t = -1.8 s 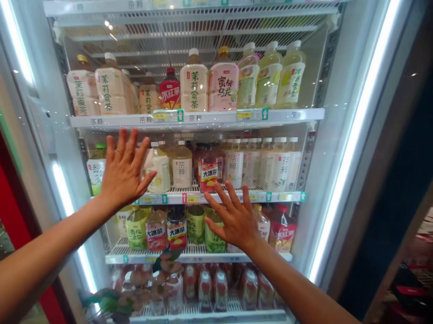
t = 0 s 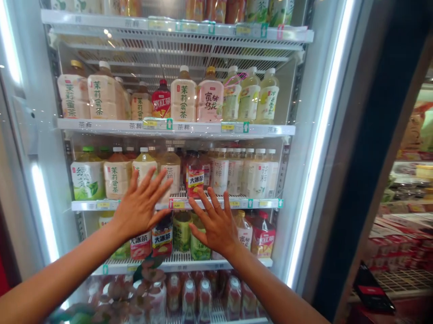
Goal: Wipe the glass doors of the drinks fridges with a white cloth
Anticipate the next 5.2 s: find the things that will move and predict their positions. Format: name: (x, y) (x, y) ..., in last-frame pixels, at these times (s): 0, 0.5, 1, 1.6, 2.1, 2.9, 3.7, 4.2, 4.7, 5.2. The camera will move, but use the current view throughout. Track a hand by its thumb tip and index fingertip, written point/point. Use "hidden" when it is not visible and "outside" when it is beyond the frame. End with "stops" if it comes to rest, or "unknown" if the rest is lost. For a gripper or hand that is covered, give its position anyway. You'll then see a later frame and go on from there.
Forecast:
white cloth: (150, 187) (149, 182) (133, 177) (88, 165) (121, 171) (156, 196) (144, 242) (147, 230) (158, 209) (120, 185)
left hand: (171, 217)/(174, 188) (168, 212)/(168, 183) (152, 206)/(153, 180) (117, 183)/(92, 154) (149, 197)/(137, 163) (174, 217)/(175, 188) (162, 242)/(159, 218) (167, 238)/(160, 213) (181, 234)/(175, 201) (151, 214)/(136, 186)
right hand: (189, 223)/(189, 198) (189, 223)/(189, 199) (190, 223)/(189, 199) (189, 223)/(189, 199) (189, 222)/(189, 199) (189, 223)/(190, 199) (188, 226)/(196, 204) (187, 226)/(196, 204) (188, 227)/(194, 202) (188, 226)/(196, 206)

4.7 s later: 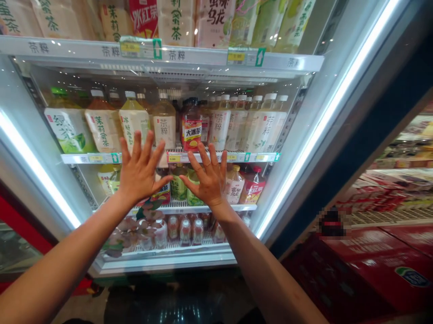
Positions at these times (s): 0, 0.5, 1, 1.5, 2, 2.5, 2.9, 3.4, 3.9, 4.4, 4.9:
white cloth: (147, 158) (98, 131) (31, 127) (66, 138) (159, 158) (194, 153) (201, 147) (220, 150) (191, 137) (122, 44) outside
left hand: (174, 182)/(165, 149) (142, 165)/(117, 131) (88, 153)/(36, 118) (119, 163)/(79, 129) (174, 185)/(171, 154) (199, 178)/(194, 134) (204, 188)/(205, 136) (135, 155)/(129, 119) (118, 119)/(96, 65) (73, 106)/(27, 47) (66, 113)/(35, 68)
right hand: (181, 177)/(186, 152) (181, 175)/(188, 153) (180, 175)/(185, 154) (179, 175)/(185, 154) (179, 175)/(186, 152) (190, 181)/(207, 160) (173, 183)/(176, 156) (194, 180)/(206, 148) (181, 174)/(174, 131) (128, 124)/(102, 58) (83, 85)/outside

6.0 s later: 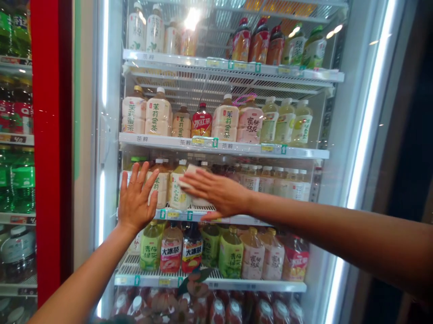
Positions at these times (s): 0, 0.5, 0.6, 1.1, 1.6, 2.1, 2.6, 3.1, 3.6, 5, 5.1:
white cloth: (190, 179) (221, 143) (233, 138) (274, 177) (325, 171) (308, 195) (246, 230) (235, 266) (245, 280) (236, 239) (236, 240)
left hand: (156, 191)/(158, 170) (170, 199)/(176, 176) (183, 201)/(193, 178) (241, 188)/(264, 166) (269, 187)/(296, 166) (252, 227)/(270, 205) (218, 257)/(225, 236) (210, 261)/(216, 245) stops
right hand: (199, 214)/(181, 177) (209, 194)/(207, 154) (213, 188)/(215, 146) (270, 208)/(273, 167) (292, 200)/(317, 160) (266, 228)/(299, 197) (221, 261)/(245, 235) (215, 279)/(226, 257) (222, 284)/(237, 260) (218, 268)/(231, 245) (218, 269)/(230, 247)

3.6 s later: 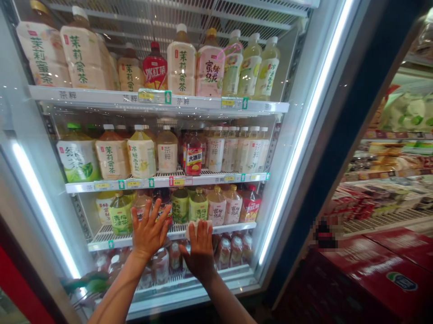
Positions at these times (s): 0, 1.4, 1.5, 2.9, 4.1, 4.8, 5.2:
white cloth: (198, 229) (191, 198) (192, 199) (196, 220) (210, 205) (184, 212) (173, 203)
left hand: (168, 219)/(170, 206) (168, 220)/(170, 206) (168, 220)/(170, 206) (168, 220)/(170, 206) (168, 220)/(170, 206) (168, 220)/(170, 206) (141, 234)/(140, 220)
right hand: (180, 234)/(192, 215) (176, 224)/(185, 204) (176, 224)/(184, 205) (177, 232)/(188, 212) (191, 226)/(205, 207) (168, 237)/(177, 214) (155, 231)/(163, 207)

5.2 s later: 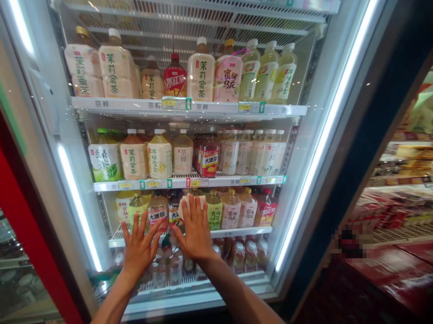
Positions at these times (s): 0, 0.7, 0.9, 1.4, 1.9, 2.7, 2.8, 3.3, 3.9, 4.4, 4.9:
white cloth: (191, 203) (177, 254) (185, 228) (190, 241) (212, 255) (224, 246) (226, 237) (184, 215) (153, 192) (109, 207) (120, 171)
left hand: (161, 232)/(162, 219) (154, 255)/(153, 243) (157, 254)/(156, 241) (168, 259)/(171, 245) (180, 254)/(183, 240) (181, 253)/(185, 239) (179, 251)/(183, 237) (155, 247)/(153, 234) (134, 242)/(125, 229) (133, 241)/(123, 227) (131, 242)/(120, 228)
right hand: (174, 230)/(183, 207) (163, 273)/(162, 251) (166, 255)/(171, 233) (183, 256)/(183, 236) (203, 261)/(207, 242) (212, 249)/(221, 233) (208, 242)/(218, 225) (171, 239)/(173, 215) (146, 233)/(137, 205) (114, 230)/(99, 205) (115, 229)/(105, 193)

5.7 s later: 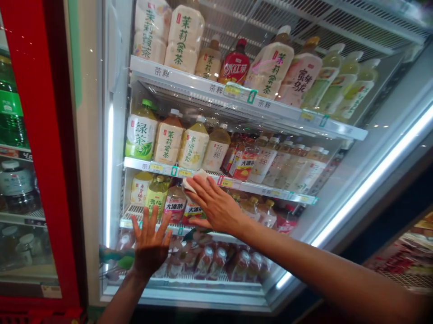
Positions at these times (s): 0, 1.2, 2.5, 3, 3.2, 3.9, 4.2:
white cloth: (195, 182) (241, 202) (220, 229) (207, 238) (205, 221) (209, 248) (227, 225)
left hand: (170, 230)/(171, 215) (192, 241)/(202, 229) (192, 235)/(204, 224) (178, 229)/(186, 216) (177, 231)/(186, 217) (183, 237)/(193, 226) (199, 242)/(209, 229)
right hand: (187, 238)/(180, 203) (211, 230)/(232, 211) (202, 245)/(218, 225) (190, 247)/(200, 230) (187, 242)/(201, 221) (192, 257)/(201, 238) (209, 243)/(225, 226)

